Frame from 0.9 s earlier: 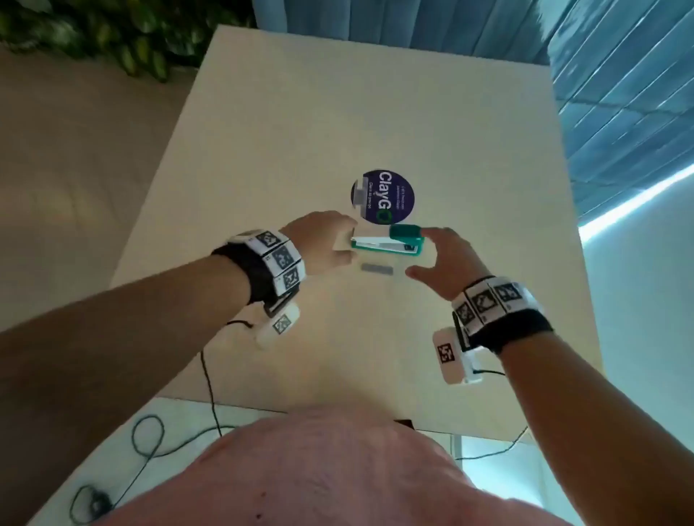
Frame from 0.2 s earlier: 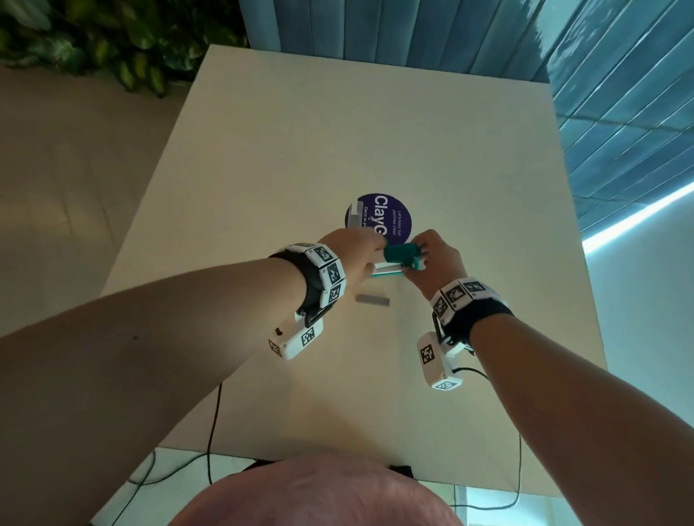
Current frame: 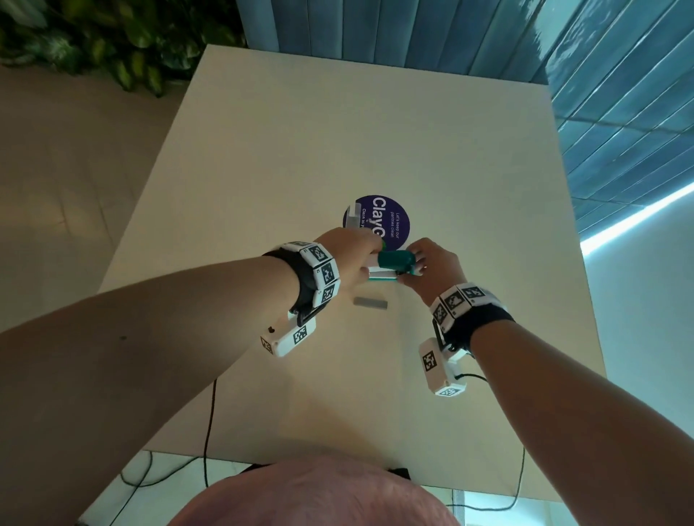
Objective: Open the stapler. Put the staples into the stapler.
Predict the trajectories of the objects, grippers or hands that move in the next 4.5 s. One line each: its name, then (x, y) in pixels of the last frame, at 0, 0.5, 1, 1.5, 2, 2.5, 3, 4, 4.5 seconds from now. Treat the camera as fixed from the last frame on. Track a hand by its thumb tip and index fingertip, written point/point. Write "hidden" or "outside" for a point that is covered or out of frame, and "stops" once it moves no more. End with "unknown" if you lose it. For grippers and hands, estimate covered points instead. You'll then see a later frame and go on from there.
green and white stapler: (386, 267) (375, 272) (366, 272) (361, 272) stops
gray strip of staples: (371, 303) (371, 303) (371, 303) (371, 303) (371, 303) (370, 307) (387, 271) stops
left hand: (365, 268)/(375, 255) (341, 269)/(347, 247) (335, 254)/(322, 247) (296, 263)/(288, 253) (292, 275)/(292, 252) stops
right hand: (399, 279)/(407, 257) (397, 285)/(398, 269) (397, 284)/(396, 267) (396, 284)/(396, 267) (377, 284)/(383, 261) (366, 305)/(365, 304) (383, 271)/(379, 267) stops

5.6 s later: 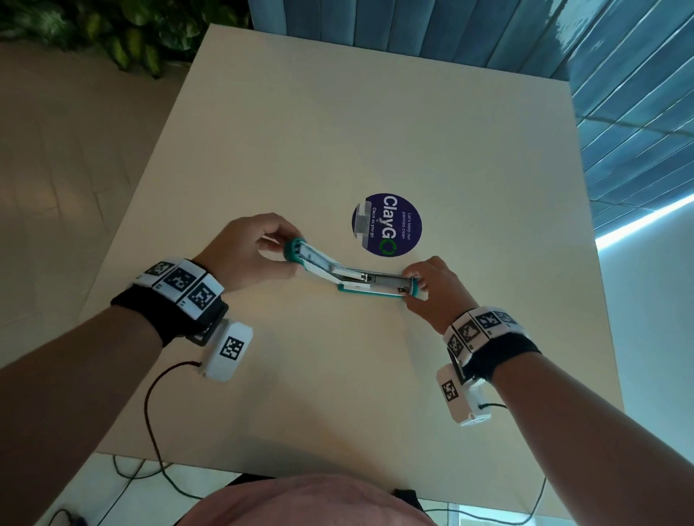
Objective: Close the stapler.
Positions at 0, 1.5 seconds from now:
left hand: (297, 270)/(304, 245) (359, 291)/(363, 258)

